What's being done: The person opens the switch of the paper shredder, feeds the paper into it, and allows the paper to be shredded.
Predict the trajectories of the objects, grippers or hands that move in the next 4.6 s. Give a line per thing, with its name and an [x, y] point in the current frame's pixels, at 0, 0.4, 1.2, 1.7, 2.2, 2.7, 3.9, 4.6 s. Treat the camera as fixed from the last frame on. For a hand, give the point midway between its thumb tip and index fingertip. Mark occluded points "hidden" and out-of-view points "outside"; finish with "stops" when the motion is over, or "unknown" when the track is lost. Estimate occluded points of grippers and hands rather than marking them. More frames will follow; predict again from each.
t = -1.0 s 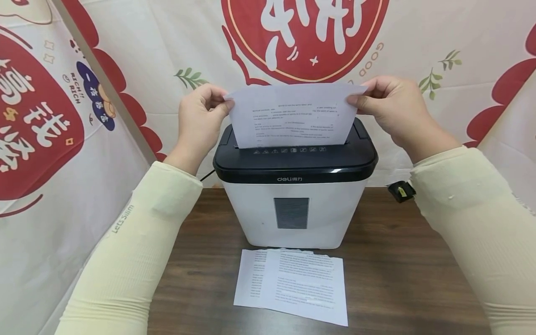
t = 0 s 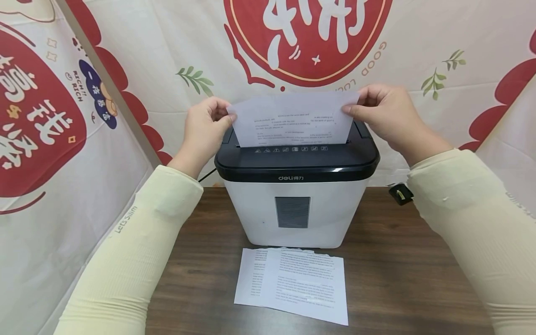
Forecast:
printed paper sheet: [292, 121] [292, 123] [292, 127] [291, 137] [289, 142] hidden hidden hidden
left hand: [243, 114] [244, 118] [245, 126] [248, 138] [250, 142] [250, 141] [226, 145] [212, 163]
right hand: [351, 107] [349, 110] [347, 119] [345, 130] [343, 139] [346, 136] [375, 134] [390, 160]

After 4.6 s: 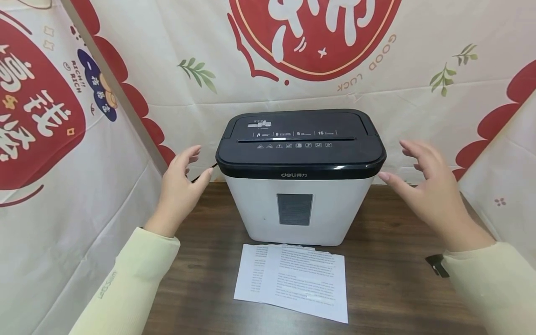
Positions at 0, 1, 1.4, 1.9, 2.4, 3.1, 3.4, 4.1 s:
left hand: [214, 158] [221, 194] [227, 208] [241, 225] [255, 240] [266, 246] [267, 251] [272, 255]
right hand: [397, 158] [399, 191] [401, 202] [397, 216] [385, 227] [371, 242] [367, 248] [362, 261]

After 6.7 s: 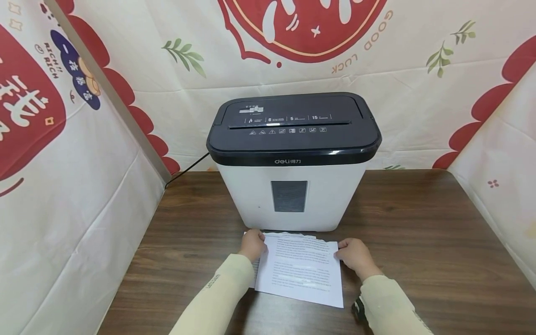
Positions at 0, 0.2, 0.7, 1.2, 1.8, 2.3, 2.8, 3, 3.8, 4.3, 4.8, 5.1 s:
printed paper sheet: [300, 267] [300, 267] [300, 265] [300, 263] [300, 262] [300, 259] [301, 258] [302, 257] [299, 257] [297, 251] [296, 245] [295, 241]
left hand: [272, 245] [271, 244] [271, 244] [272, 242] [272, 241] [269, 238] [269, 236] [269, 235] [265, 233] [260, 226] [257, 221] [254, 218]
right hand: [347, 253] [346, 253] [347, 250] [348, 246] [348, 246] [349, 243] [352, 241] [353, 241] [353, 239] [353, 233] [354, 226] [355, 223]

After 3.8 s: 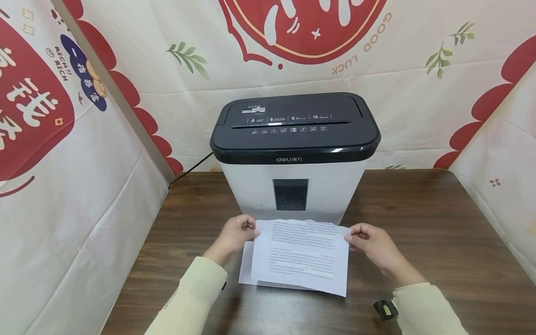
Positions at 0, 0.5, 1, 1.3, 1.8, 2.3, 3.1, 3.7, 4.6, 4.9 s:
printed paper sheet: [301, 255] [299, 249] [297, 242] [296, 238] [296, 234] [298, 230] [296, 220] [294, 206] [293, 185] [291, 169]
left hand: [267, 231] [262, 225] [259, 219] [256, 216] [254, 212] [253, 209] [245, 198] [236, 187] [228, 166] [224, 152]
right hand: [354, 237] [354, 231] [355, 224] [355, 221] [358, 216] [363, 213] [367, 201] [368, 186] [372, 162] [376, 147]

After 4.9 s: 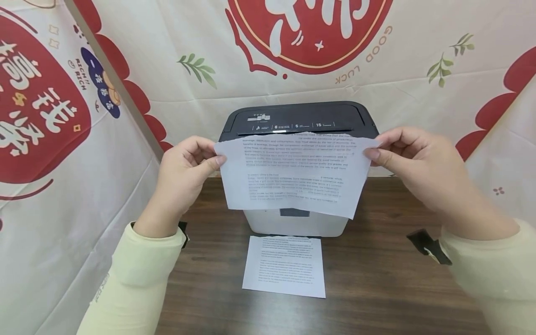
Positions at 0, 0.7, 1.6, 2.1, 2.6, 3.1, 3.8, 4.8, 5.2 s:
printed paper sheet: [294, 174] [297, 146] [297, 113] [294, 106] [294, 100] [295, 96] [292, 99] stops
left hand: [231, 157] [231, 135] [233, 106] [235, 100] [237, 94] [238, 91] [236, 97] [236, 100] [238, 101]
right hand: [375, 153] [386, 120] [379, 87] [374, 77] [370, 73] [367, 69] [363, 72] stops

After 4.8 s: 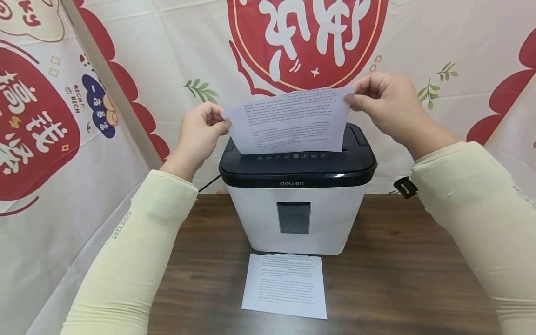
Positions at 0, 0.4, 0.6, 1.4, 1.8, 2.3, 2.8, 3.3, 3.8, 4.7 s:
printed paper sheet: [289, 122] [290, 123] [290, 122] [291, 126] [289, 128] [292, 130] [292, 132] [292, 136] [292, 144] hidden
left hand: [238, 121] [240, 122] [241, 122] [244, 125] [244, 129] [247, 131] [248, 134] [248, 140] [251, 147] [251, 147]
right hand: [354, 98] [353, 99] [353, 101] [352, 109] [352, 112] [353, 115] [352, 121] [350, 129] [348, 144] [350, 141]

